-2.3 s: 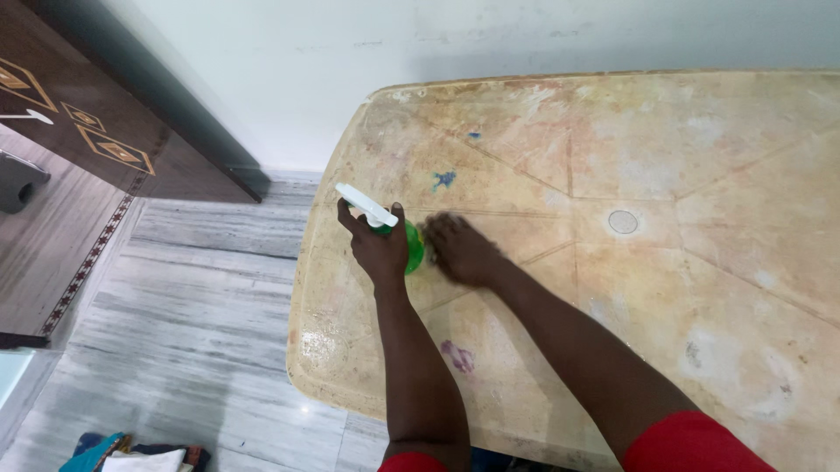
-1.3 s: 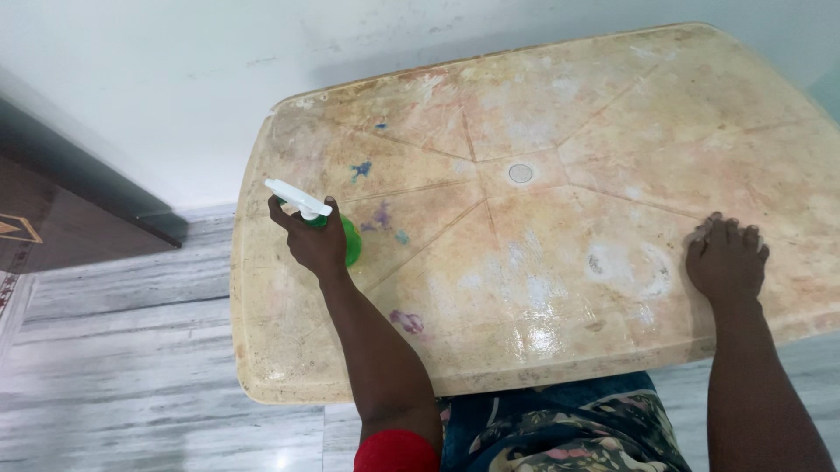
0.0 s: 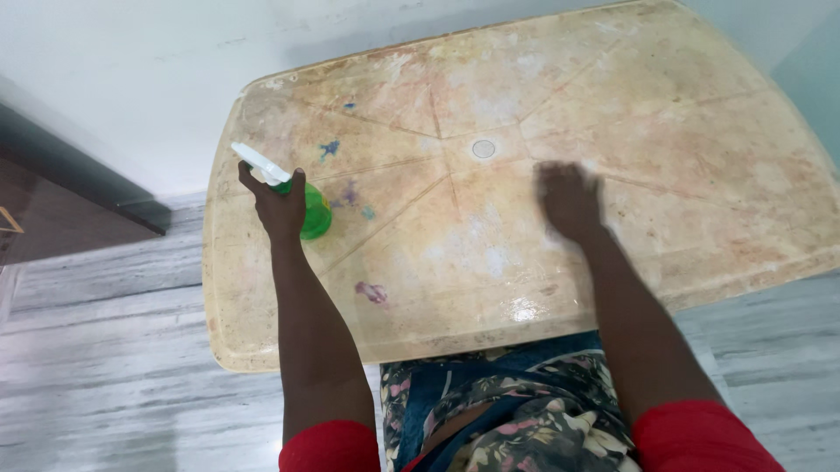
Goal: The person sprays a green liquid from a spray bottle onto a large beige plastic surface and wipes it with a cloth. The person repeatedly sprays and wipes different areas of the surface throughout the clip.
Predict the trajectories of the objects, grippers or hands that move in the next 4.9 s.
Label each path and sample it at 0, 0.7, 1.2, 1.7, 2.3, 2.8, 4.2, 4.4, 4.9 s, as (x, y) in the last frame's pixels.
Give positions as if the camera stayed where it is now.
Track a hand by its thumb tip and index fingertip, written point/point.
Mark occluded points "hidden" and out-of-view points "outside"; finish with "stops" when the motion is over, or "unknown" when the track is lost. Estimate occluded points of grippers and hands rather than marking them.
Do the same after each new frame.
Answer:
green spray bottle with white nozzle: (297, 197) (302, 194) (308, 195) (344, 201) (407, 180) (410, 176) (398, 194) (402, 193) (423, 178)
brown cloth: (564, 184) (490, 269) (594, 277) (662, 267) outside (611, 75) (494, 217) (456, 240) (464, 237)
left hand: (301, 172)/(241, 161) (304, 171)/(245, 162) (308, 176)/(252, 164) (348, 183)/(293, 164) (415, 162)/(377, 131) (419, 162)/(384, 131) (415, 176)/(366, 144) (422, 186)/(373, 141) (443, 208)/(377, 138)
right hand: (542, 193)/(545, 165) (475, 297)/(471, 254) (580, 301)/(580, 259) (646, 284)/(664, 252) outside (585, 84)/(601, 57) (471, 237)/(482, 194) (437, 243)/(443, 186) (407, 174)/(407, 124)

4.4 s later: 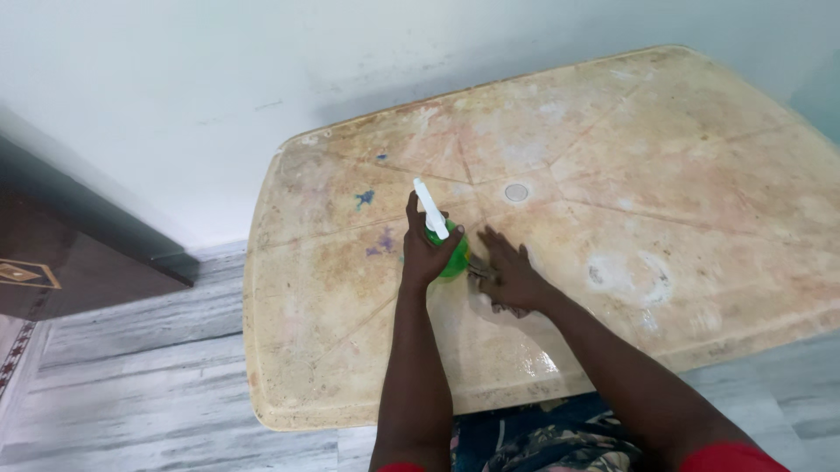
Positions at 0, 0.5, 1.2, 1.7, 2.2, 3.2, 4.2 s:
green spray bottle with white nozzle: (442, 237) (462, 223) (582, 178) (579, 169) (577, 171) (586, 176) (658, 229)
brown cloth: (496, 282) (505, 278) (484, 244) (282, 244) (455, 175) (520, 176) (549, 257)
left hand: (462, 230)/(414, 190) (482, 251)/(417, 186) (539, 269)/(520, 231) (318, 230)/(286, 223) (480, 196)/(478, 167) (550, 200)/(545, 168) (594, 284)/(570, 239)
right hand: (475, 286)/(479, 230) (448, 219)/(446, 173) (576, 159)/(592, 126) (569, 155)/(577, 118) (567, 158)/(570, 122) (580, 159)/(587, 125) (650, 204)/(669, 174)

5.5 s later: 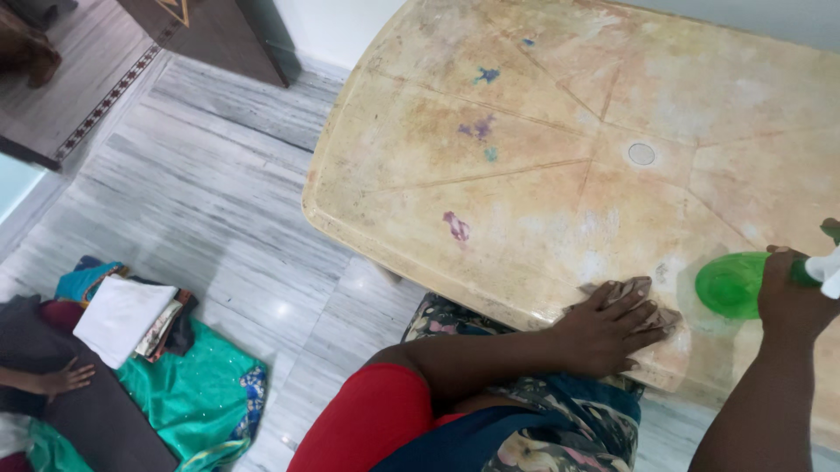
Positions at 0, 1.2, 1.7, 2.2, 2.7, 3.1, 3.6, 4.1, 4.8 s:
green spray bottle with white nozzle: (761, 281) (808, 272) (810, 282) (786, 267) (692, 208) (686, 208) (687, 204) (685, 203) (729, 227)
brown cloth: (633, 307) (717, 365) (529, 315) (389, 129) (596, 150) (637, 97) (714, 94) (462, 49) (669, 126)
left hand: (635, 369)/(665, 330) (714, 421)/(752, 415) (517, 371)/(553, 347) (433, 158)/(417, 118) (619, 194)/(631, 150) (677, 128)/(677, 83) (743, 125)/(761, 91) (498, 54)/(479, 28) (699, 167)/(706, 121)
right hand: (783, 266)/(816, 239) (820, 247)/outside (826, 260)/outside (806, 244)/outside (693, 190)/(711, 159) (674, 189)/(688, 162) (680, 194)/(696, 165) (675, 191)/(698, 160) (724, 205)/(744, 181)

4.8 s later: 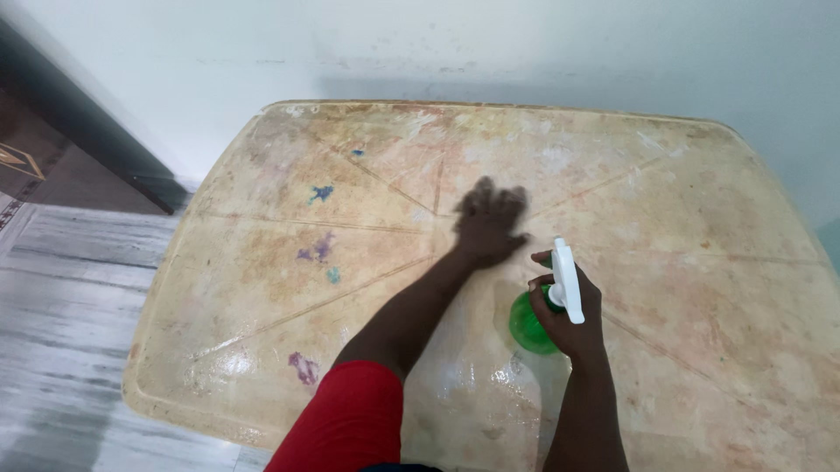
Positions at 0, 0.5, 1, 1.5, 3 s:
green spray bottle with white nozzle: (545, 309) (544, 321) (555, 308) (591, 306) (628, 308)
brown cloth: (491, 206) (607, 213) (408, 159) (422, 231) (229, 206)
left hand: (527, 237)/(518, 194) (624, 253)/(639, 219) (441, 170)/(423, 139) (462, 258)/(447, 212) (260, 212)/(246, 185)
right hand: (534, 289)/(541, 263) (524, 313)/(525, 291) (551, 280)/(558, 270) (600, 277)/(614, 259) (641, 286)/(663, 271)

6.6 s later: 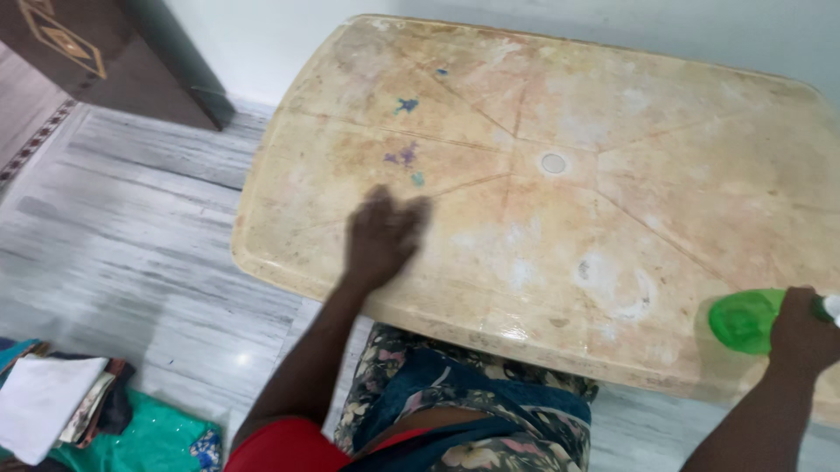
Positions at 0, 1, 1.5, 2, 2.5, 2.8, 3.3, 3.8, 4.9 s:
green spray bottle with white nozzle: (769, 317) (756, 354) (756, 349) (740, 351) (602, 285) (516, 244) (449, 167) stops
brown cloth: (390, 216) (724, 278) (592, 149) (380, 131) (537, 241) (548, 269) (539, 241) (537, 203) (557, 242)
left hand: (418, 247)/(415, 206) (726, 317)/(755, 296) (606, 167)/(622, 140) (420, 151)/(399, 116) (554, 299)/(569, 225) (534, 275)/(528, 179) (470, 158)/(446, 102) stops
right hand: (802, 306)/(828, 289) (767, 333)/(817, 320) (771, 328)/(808, 319) (760, 334)/(801, 320) (608, 252)/(627, 230) (500, 225)/(545, 175) (494, 258)/(530, 229) (529, 203)/(556, 177) (548, 287)/(549, 244)

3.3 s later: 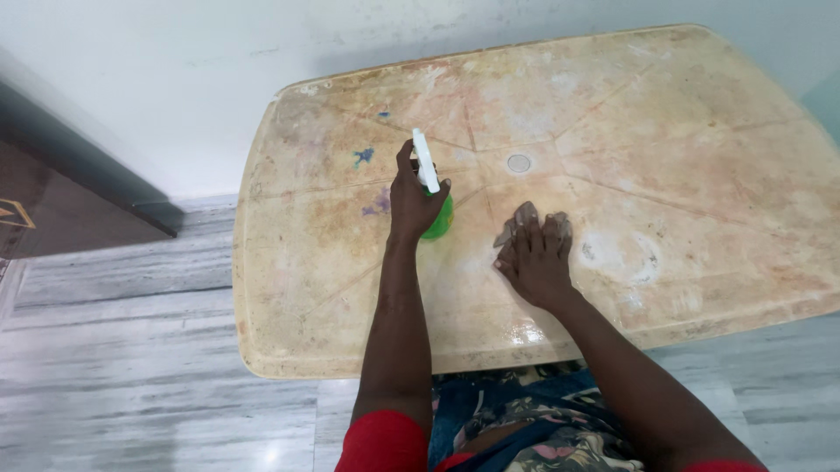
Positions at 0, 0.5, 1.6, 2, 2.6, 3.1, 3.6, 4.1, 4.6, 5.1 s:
brown cloth: (533, 233) (515, 198) (550, 228) (553, 225) (587, 184) (604, 150) (581, 211) (598, 231) (545, 232) (544, 229)
right hand: (498, 263)/(521, 224) (509, 201)/(523, 169) (559, 272)/(544, 233) (548, 262)/(533, 251) (641, 111)/(654, 100) (730, 82)/(714, 55) (641, 231)/(631, 214) (584, 250)/(608, 212) (511, 239)/(522, 205) (504, 227)/(514, 218)

